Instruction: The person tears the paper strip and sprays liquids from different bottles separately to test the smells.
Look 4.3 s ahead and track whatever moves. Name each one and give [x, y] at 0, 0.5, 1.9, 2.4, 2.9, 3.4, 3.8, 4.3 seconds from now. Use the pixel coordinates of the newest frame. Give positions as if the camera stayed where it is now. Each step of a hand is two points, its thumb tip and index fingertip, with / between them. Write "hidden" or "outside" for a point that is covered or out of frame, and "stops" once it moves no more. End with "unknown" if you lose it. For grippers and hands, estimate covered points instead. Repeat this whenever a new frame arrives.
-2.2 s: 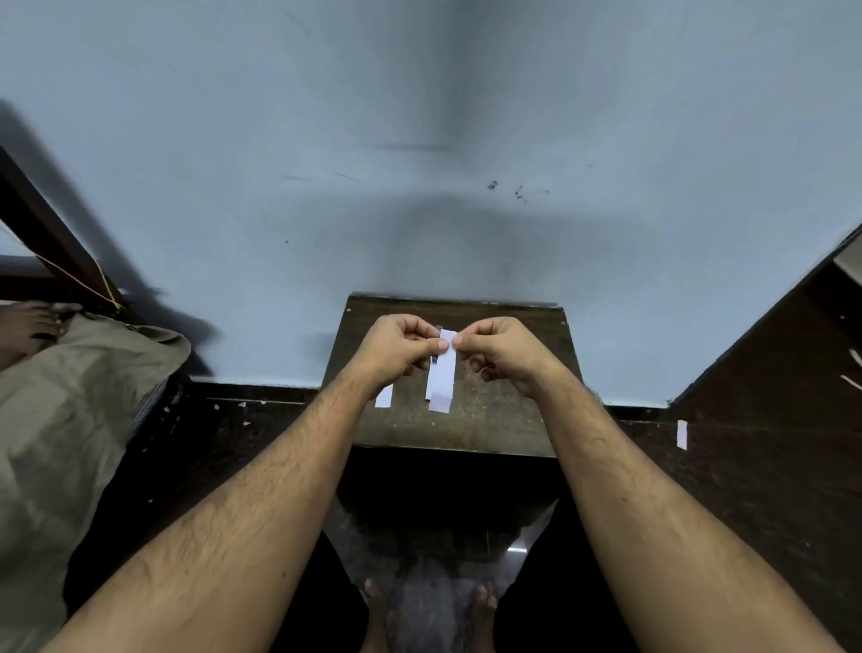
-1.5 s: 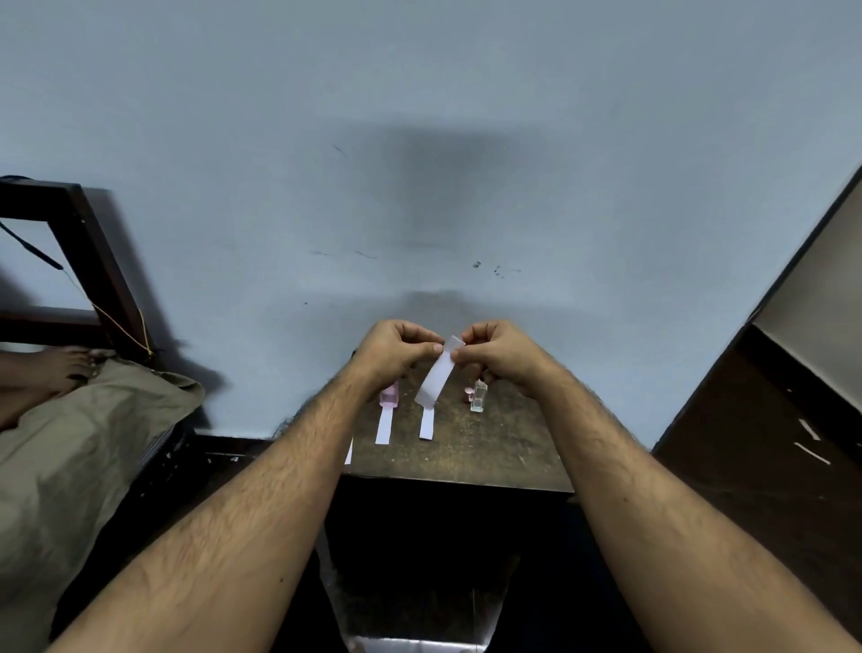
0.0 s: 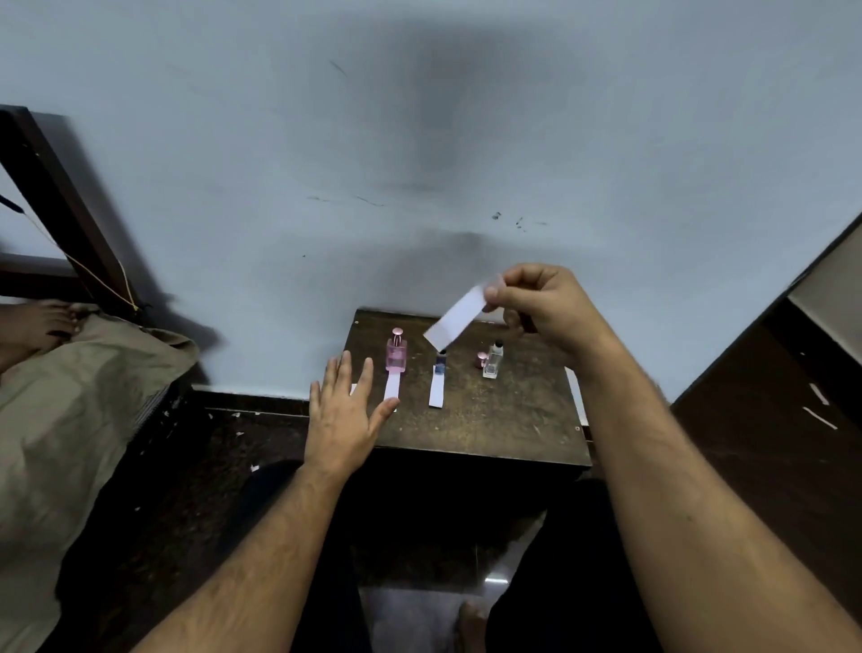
white paper strip: [457, 318] [457, 332] [474, 359] [471, 355] [477, 358] [476, 346] [481, 337] [488, 363]
left hand: [392, 396]/[365, 359] [388, 396]/[359, 361] [394, 401]/[369, 366] [394, 403]/[367, 367] [395, 404]/[370, 367] [395, 404]/[370, 368] [397, 406]/[374, 372] [394, 398]/[387, 392]
right hand: [486, 293]/[491, 296] [478, 317]/[482, 317] [487, 332]/[488, 342] [493, 331]/[494, 338] [494, 337]/[491, 342] [501, 340]/[499, 339] [502, 328]/[502, 327] [502, 346]/[504, 346]

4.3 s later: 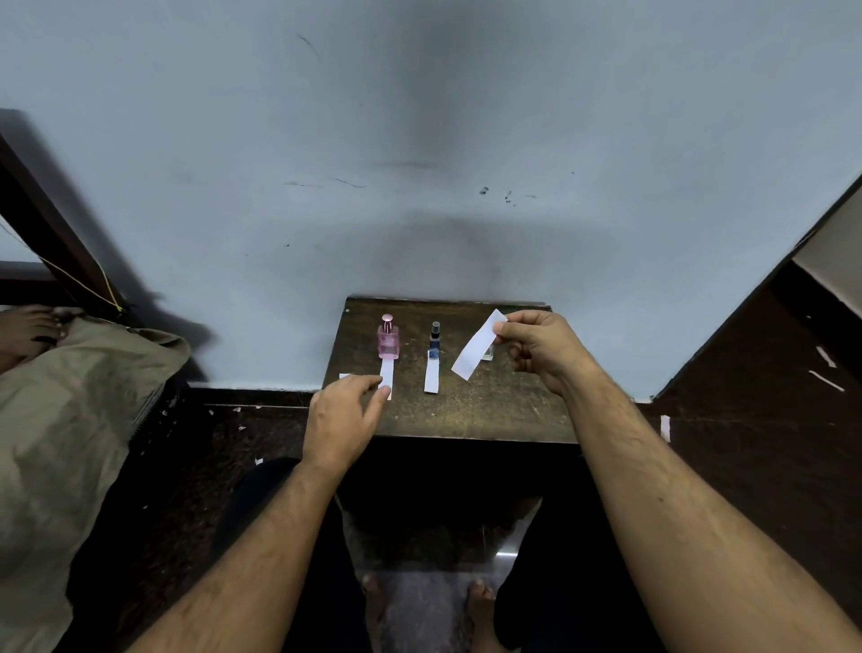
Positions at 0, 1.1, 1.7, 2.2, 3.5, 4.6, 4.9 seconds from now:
white paper strip: [478, 346] [478, 385] [481, 382] [476, 381] [481, 377] stops
left hand: [384, 387]/[378, 381] [477, 367]/[479, 366] [474, 359]/[473, 365] [471, 355]/[470, 356] [479, 361]/[474, 363] stops
right hand: [493, 328]/[495, 328] [485, 369]/[487, 366] [504, 350]/[505, 333] [485, 345]/[489, 332] [484, 347]/[484, 333] stops

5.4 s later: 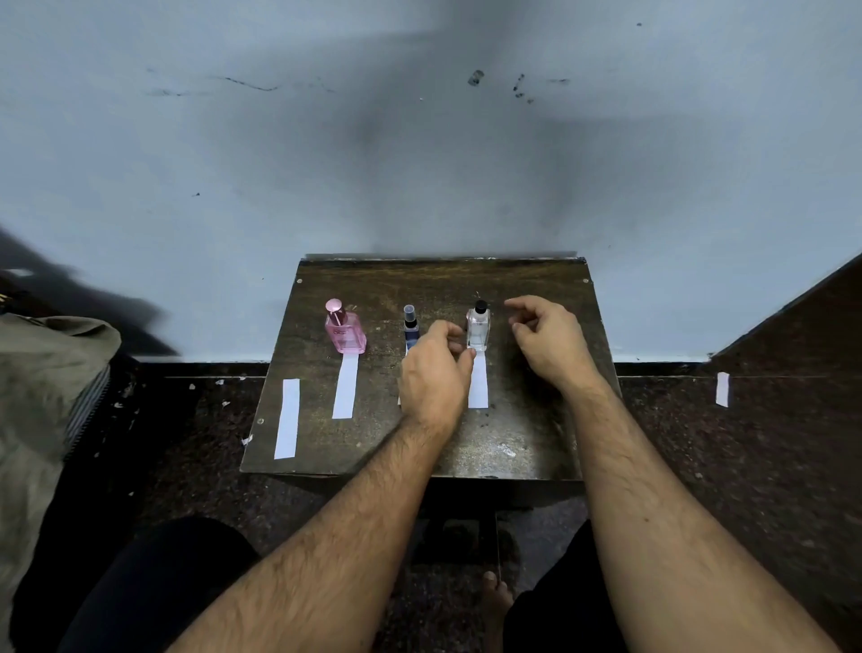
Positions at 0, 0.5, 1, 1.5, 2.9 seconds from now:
left hand: [469, 346]/[462, 331] [477, 341]/[465, 304] [474, 338]/[461, 303] [477, 326]/[470, 296] [476, 322]/[470, 296]
right hand: [517, 325]/[504, 302] [489, 321]/[462, 303] [496, 310]/[483, 293] [495, 289]/[493, 268] [484, 314]/[480, 278]

